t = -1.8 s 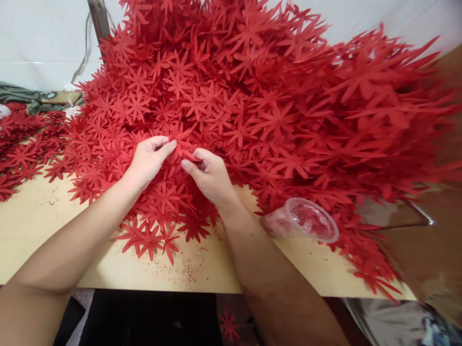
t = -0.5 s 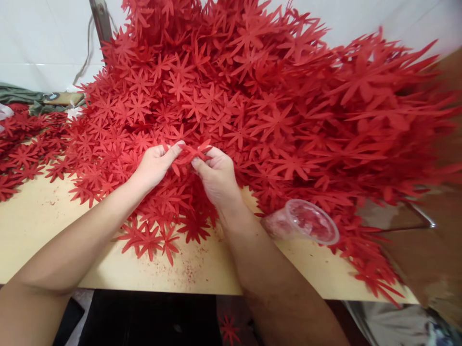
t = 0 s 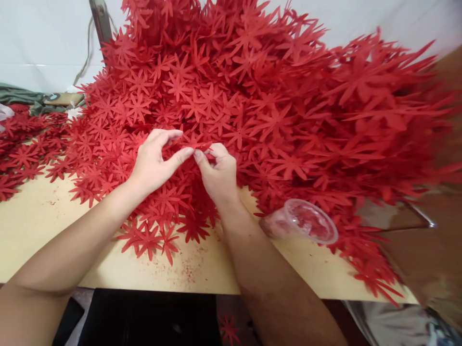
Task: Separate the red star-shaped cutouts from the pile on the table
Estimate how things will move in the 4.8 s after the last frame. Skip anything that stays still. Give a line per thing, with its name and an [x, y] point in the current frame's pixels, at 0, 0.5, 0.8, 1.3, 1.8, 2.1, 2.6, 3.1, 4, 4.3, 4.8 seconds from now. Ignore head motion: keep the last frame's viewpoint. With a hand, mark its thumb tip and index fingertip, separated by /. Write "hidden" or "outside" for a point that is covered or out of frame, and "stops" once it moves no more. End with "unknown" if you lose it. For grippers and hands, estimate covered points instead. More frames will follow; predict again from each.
thin stack of red star-shaped cutouts: [196, 148] [182, 151] [192, 152] [190, 152] [192, 152] [184, 155] [188, 153] [184, 149] [189, 149] [187, 148] [183, 151]
left hand: [191, 152]/[184, 138] [170, 136]/[169, 144] [189, 149]/[181, 145] [158, 136]/[150, 136] [192, 158]/[191, 154] [160, 136]/[160, 135] [183, 158]/[187, 154] [186, 155]/[183, 157] [198, 158]/[186, 159] [185, 152]/[179, 158] [183, 152]/[178, 166]
right hand: [194, 151]/[199, 161] [182, 159]/[185, 161] [186, 157]/[186, 160] [189, 157]/[191, 159] [184, 156]/[199, 171] [181, 157]/[186, 164] [192, 152]/[191, 162] [183, 158]/[188, 170] [187, 151]/[191, 166] [192, 148]/[193, 168] [181, 155]/[185, 159]

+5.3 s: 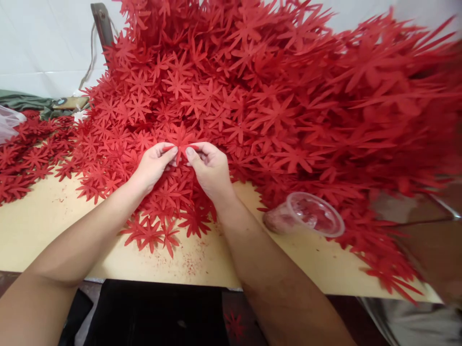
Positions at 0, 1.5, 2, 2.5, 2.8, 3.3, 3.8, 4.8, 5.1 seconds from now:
thin stack of red star-shaped cutouts: [181, 145] [188, 161] [188, 159] [204, 164] [197, 162] [199, 159] [203, 165] [195, 165] [194, 164]
left hand: [179, 150]/[176, 156] [180, 161]/[179, 163] [180, 164]/[180, 165] [196, 165]/[193, 168] [196, 163]/[189, 178] [198, 164]/[195, 161] [199, 167]/[196, 165] [186, 168]/[193, 165] [185, 167]/[190, 158]
right hand: [183, 148]/[184, 149] [287, 222]/[304, 205] unknown

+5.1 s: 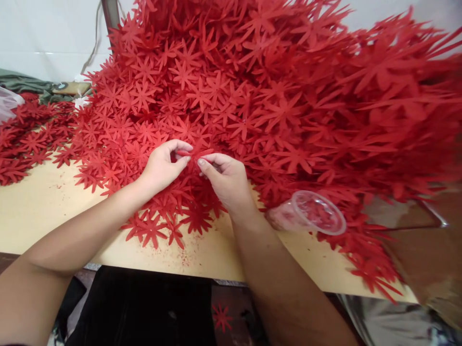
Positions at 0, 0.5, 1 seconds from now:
thin stack of red star-shaped cutouts: [196, 156] [204, 155] [187, 139]
left hand: [186, 159]/[192, 150] [206, 161]/[204, 160] [183, 141]/[179, 147]
right hand: [196, 161]/[196, 163] [199, 157]/[205, 171] [197, 160]/[199, 169]

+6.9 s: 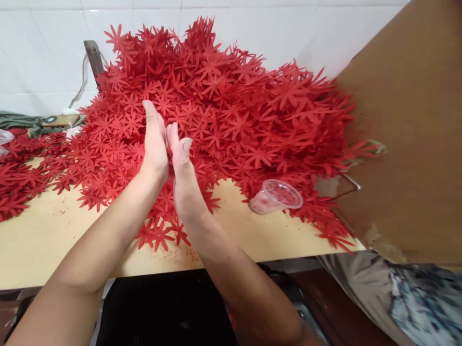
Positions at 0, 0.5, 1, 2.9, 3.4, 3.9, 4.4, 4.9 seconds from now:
thick stack of red star-shaped cutouts: hidden hidden hidden [147, 161] [146, 160] [160, 161] [166, 163] [165, 159]
right hand: [184, 132]/[174, 111] [203, 121]/[178, 125] [160, 140]/[158, 147] unknown

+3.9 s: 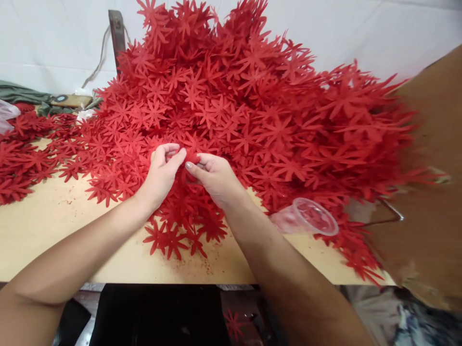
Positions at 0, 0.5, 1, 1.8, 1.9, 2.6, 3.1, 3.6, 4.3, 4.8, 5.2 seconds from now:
thick stack of red star-shaped cutouts: [187, 160] [190, 162] [190, 157] [194, 160] [192, 161] [188, 151] [197, 157] [187, 149] [193, 155] stops
right hand: [179, 163]/[184, 165] [186, 165]/[188, 167] [193, 161]/[192, 169] [198, 156]/[196, 169] [194, 161]/[192, 168] [205, 150]/[217, 170] [189, 166]/[201, 174] [207, 149]/[212, 167] [204, 158]/[202, 156] [195, 160]/[193, 157] [227, 139]/[199, 151]

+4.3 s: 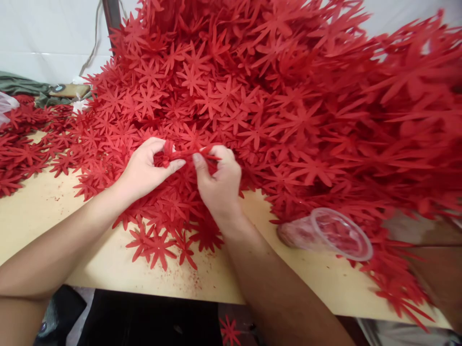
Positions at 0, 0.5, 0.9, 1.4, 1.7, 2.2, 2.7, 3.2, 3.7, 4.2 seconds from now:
thick stack of red star-shaped cutouts: [184, 152] [185, 155] [183, 156] [199, 151] [195, 150] [198, 148] [205, 148] [194, 153] [198, 151] [185, 153]
left hand: [184, 161]/[176, 160] [178, 171]/[179, 157] [185, 159]/[173, 164] [191, 159]/[181, 157] [192, 165]/[185, 157] [188, 158]/[179, 155] [178, 157]/[169, 163] [185, 148]/[161, 164] [180, 149]/[179, 139] [184, 142]/[173, 152]
right hand: [196, 156]/[196, 153] [181, 159]/[183, 154] [223, 133]/[192, 147] [195, 150]/[196, 159] [194, 149]/[193, 162] [200, 147]/[202, 157] [206, 146]/[210, 154] [193, 154]/[196, 156] [196, 149]/[205, 171] [175, 168]/[180, 175]

